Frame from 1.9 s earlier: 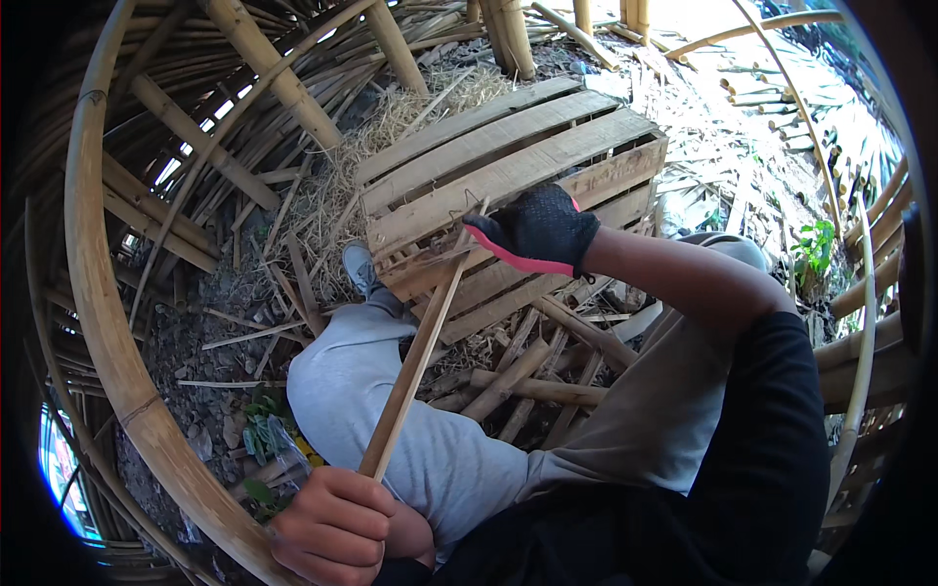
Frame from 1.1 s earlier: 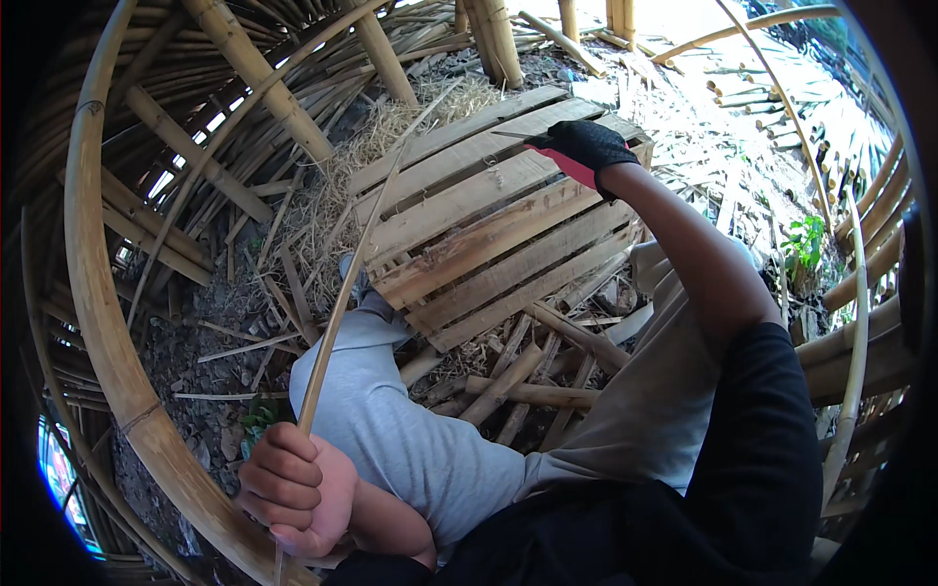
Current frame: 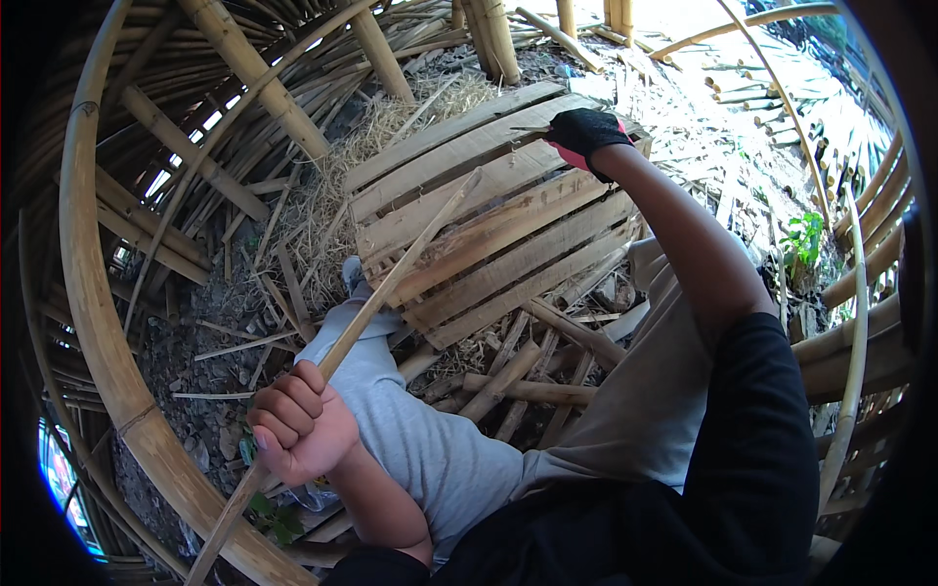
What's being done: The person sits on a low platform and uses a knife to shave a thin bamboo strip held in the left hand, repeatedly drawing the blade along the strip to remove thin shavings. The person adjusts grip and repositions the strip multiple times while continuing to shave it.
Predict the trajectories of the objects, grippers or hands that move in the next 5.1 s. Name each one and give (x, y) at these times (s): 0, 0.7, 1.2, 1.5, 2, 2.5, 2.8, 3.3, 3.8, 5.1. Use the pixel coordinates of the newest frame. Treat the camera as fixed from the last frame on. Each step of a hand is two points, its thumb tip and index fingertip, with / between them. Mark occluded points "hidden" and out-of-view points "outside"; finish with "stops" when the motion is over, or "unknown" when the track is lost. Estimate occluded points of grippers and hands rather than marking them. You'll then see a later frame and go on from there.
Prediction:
thin bamboo strip: (334, 357) (340, 352) (340, 352) (339, 351) (340, 350) (341, 347) (344, 353) (357, 356) (372, 357) (364, 356)
small knife with pink handle: (551, 130) (549, 151) (530, 148) (517, 147) (535, 130) (518, 142) (472, 181) (419, 270) (443, 256) (477, 192)
left hand: (251, 425)/(289, 440) (256, 424)/(294, 438) (254, 423)/(294, 439) (255, 421)/(292, 437) (254, 422)/(293, 437) (256, 420)/(294, 437) (272, 419)/(306, 436) (312, 432)/(327, 437) (354, 452)/(347, 443) (351, 458)/(346, 448)
right hand: (549, 137)/(564, 140) (549, 152)/(557, 153) (534, 150)/(540, 153) (520, 144)/(531, 145) (528, 130)/(543, 135) (511, 144)/(521, 139) (477, 192)/(477, 185) (430, 277)/(435, 272) (460, 272)/(452, 267) (481, 209)/(471, 208)

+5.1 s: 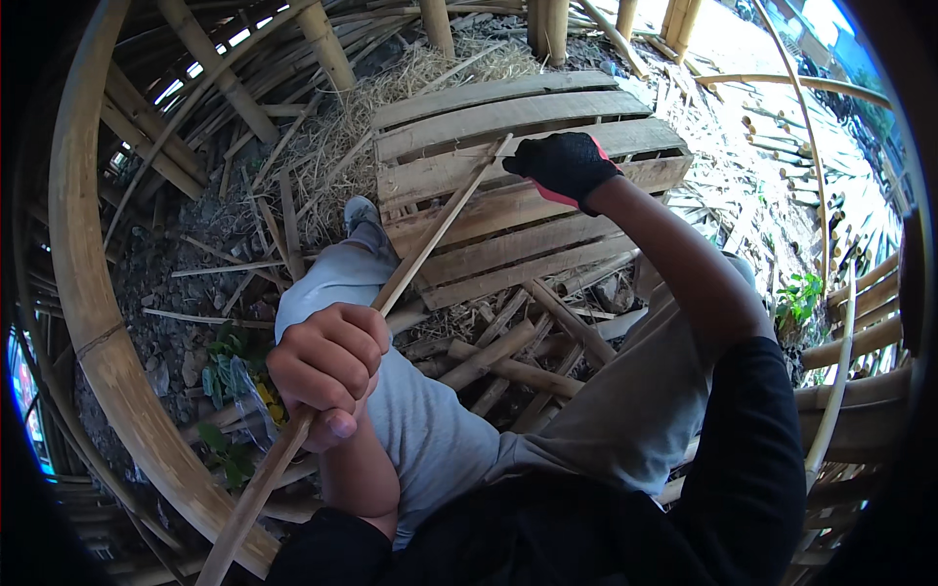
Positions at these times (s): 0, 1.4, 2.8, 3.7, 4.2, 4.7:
thin bamboo strip: (380, 306) (371, 191) (366, 269) (370, 246) (359, 224) (409, 240)
small knife with pink handle: (509, 160) (500, 138) (501, 147) (516, 125) (565, 227) (599, 320)
left hand: (353, 426)/(337, 409) (275, 258)/(308, 265) (307, 252)/(307, 245) (293, 186)/(299, 175) (436, 257)/(402, 191) (390, 279)/(367, 303)
right hand: (510, 178)/(498, 174) (450, 169)/(465, 155) (471, 177)/(474, 157) (471, 152)/(478, 138) (467, 165)/(473, 141) (520, 171)/(536, 170)

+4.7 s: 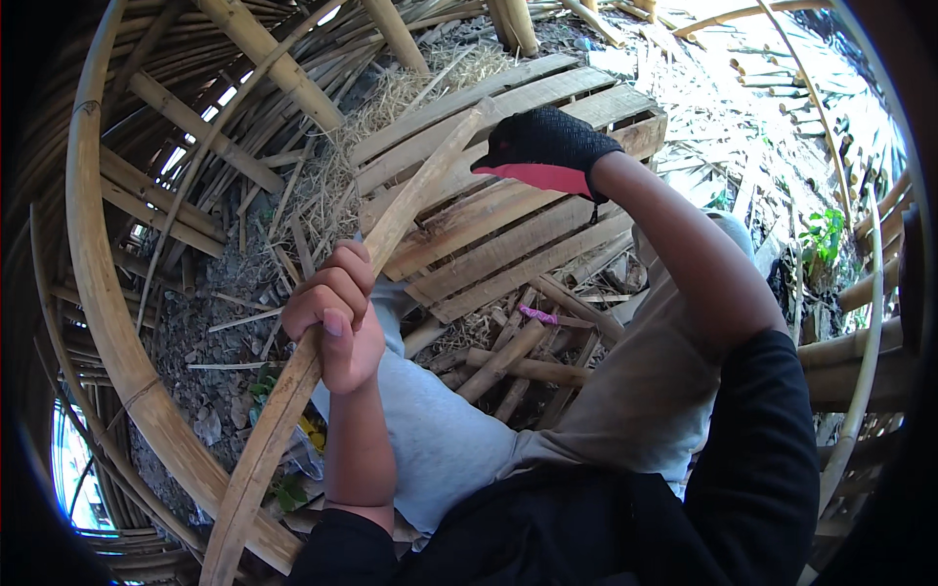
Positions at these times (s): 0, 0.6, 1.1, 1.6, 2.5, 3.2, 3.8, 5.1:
thin bamboo strip: (355, 275) (388, 322) (388, 331) (366, 323) (365, 325) (367, 322) (366, 325) (343, 339)
small knife with pink handle: (554, 319) (551, 322) (517, 287) (428, 201) (449, 187) (448, 179) (465, 150) (395, 194)
left hand: (335, 313)/(336, 332) (434, 390)/(405, 375) (436, 386)/(407, 378) (418, 375)/(387, 374) (410, 372)/(387, 374) (415, 374)/(385, 376) (410, 375)/(386, 378) (346, 426)/(370, 397)
right hand: (481, 179)/(503, 172) (519, 318)/(538, 304) (522, 311)/(538, 296) (487, 151)/(502, 154) (509, 195)/(498, 168) (491, 188)/(512, 147) (471, 181)/(516, 122) (460, 171)/(470, 167)

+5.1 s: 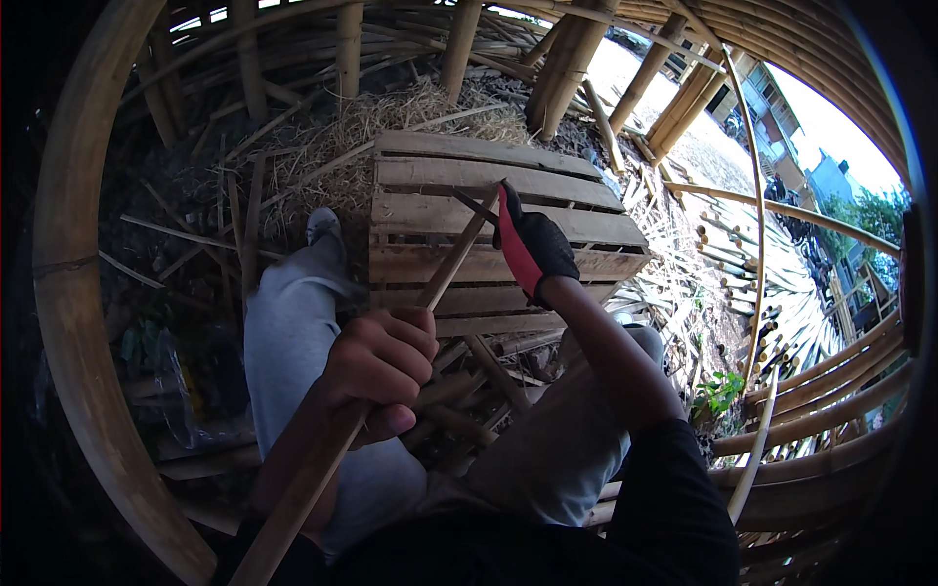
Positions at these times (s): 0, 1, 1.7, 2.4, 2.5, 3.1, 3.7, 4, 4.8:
thin bamboo strip: (406, 334) (378, 337) (383, 321) (384, 324) (383, 320) (386, 330) (382, 325) (389, 326) (416, 294)
small knife with pink handle: (494, 218) (496, 209) (432, 263) (459, 241) (468, 226) (440, 256) (414, 262) (452, 249) (510, 219)
left hand: (422, 438)/(383, 403) (359, 441)/(328, 409) (359, 429)/(316, 397) (356, 445)/(319, 404) (352, 439)/(318, 400) (365, 452)/(327, 405) (361, 446)/(321, 411) (366, 438)/(328, 415) (268, 480)/(274, 476)
right hand: (496, 219)/(498, 219) (483, 209)/(489, 219) (438, 267)/(436, 261) (452, 265)/(442, 250) (464, 249)/(451, 233) (449, 263)/(439, 254) (427, 264)/(437, 264) (464, 252)/(462, 249) (495, 233)/(494, 204)

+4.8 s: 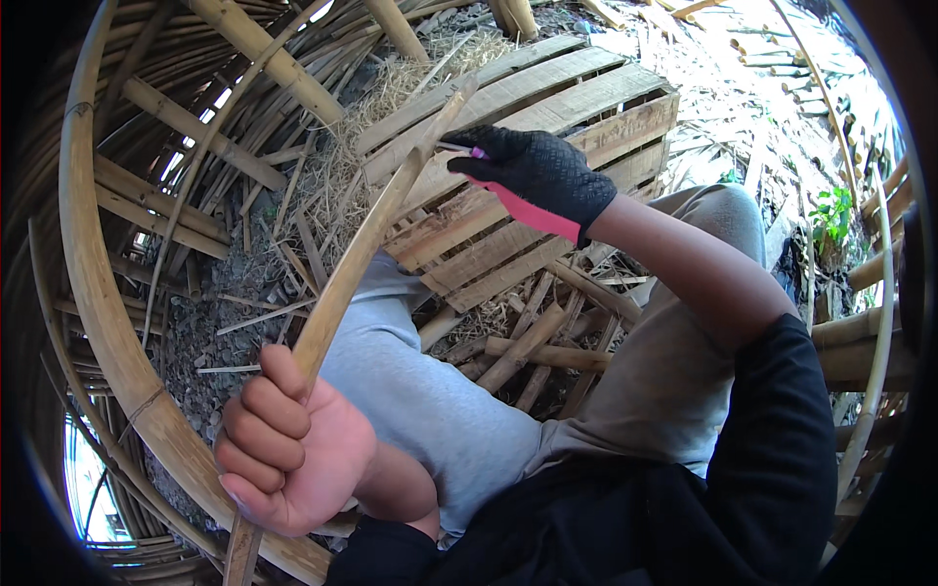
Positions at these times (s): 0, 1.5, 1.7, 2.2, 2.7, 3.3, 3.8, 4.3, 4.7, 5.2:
thin bamboo strip: (331, 305) (361, 322) (357, 311) (362, 309) (360, 316) (361, 315) (352, 324) (349, 325) (351, 334) (337, 332)
small knife with pink handle: (469, 149) (460, 181) (481, 167) (417, 263) (436, 222) (479, 152) (444, 221) (478, 186) (525, 134) (513, 160)
left hand: (220, 479)/(276, 482) (265, 369)/(321, 397) (268, 367)/(319, 391) (295, 366)/(336, 387) (301, 376)/(334, 392) (301, 384)/(334, 395) (296, 389)/(330, 401) (302, 389)/(333, 398) (334, 394)/(354, 386) (331, 396)/(357, 384)
right hand: (458, 173)/(449, 145) (466, 207)/(468, 185) (482, 181)/(499, 178) (428, 280)/(443, 261) (447, 236)/(446, 222) (483, 169)/(475, 167) (456, 221)/(463, 207) (494, 200)/(491, 193) (528, 145)/(529, 144) (529, 163)/(534, 157)

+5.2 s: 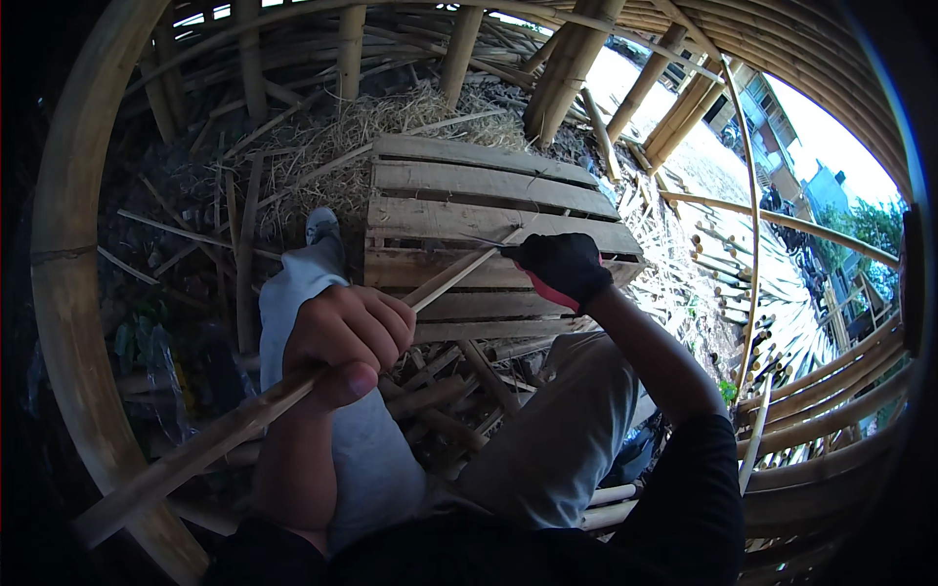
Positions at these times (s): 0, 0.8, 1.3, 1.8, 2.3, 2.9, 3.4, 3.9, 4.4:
thin bamboo strip: (384, 322) (367, 313) (401, 355) (400, 359) (392, 355) (378, 341) (376, 336) (369, 332) (375, 341)
small knife with pink handle: (507, 248) (565, 250) (451, 301) (469, 309) (505, 264) (477, 273) (521, 228) (459, 255) (461, 265)
left hand: (381, 388)/(348, 379) (327, 358)/(307, 366) (394, 421)/(347, 401) (406, 447)/(357, 415) (391, 421)/(356, 407) (355, 393)/(339, 397) (351, 387)/(336, 388) (330, 372)/(331, 393) (349, 396)/(333, 403)
right hand: (521, 258)/(522, 255) (562, 255)/(568, 258) (469, 307)/(451, 287) (485, 305)/(472, 293) (506, 277)/(494, 260) (483, 291)/(481, 285) (516, 243)/(515, 239) (467, 276)/(460, 258) (465, 279)/(456, 263)

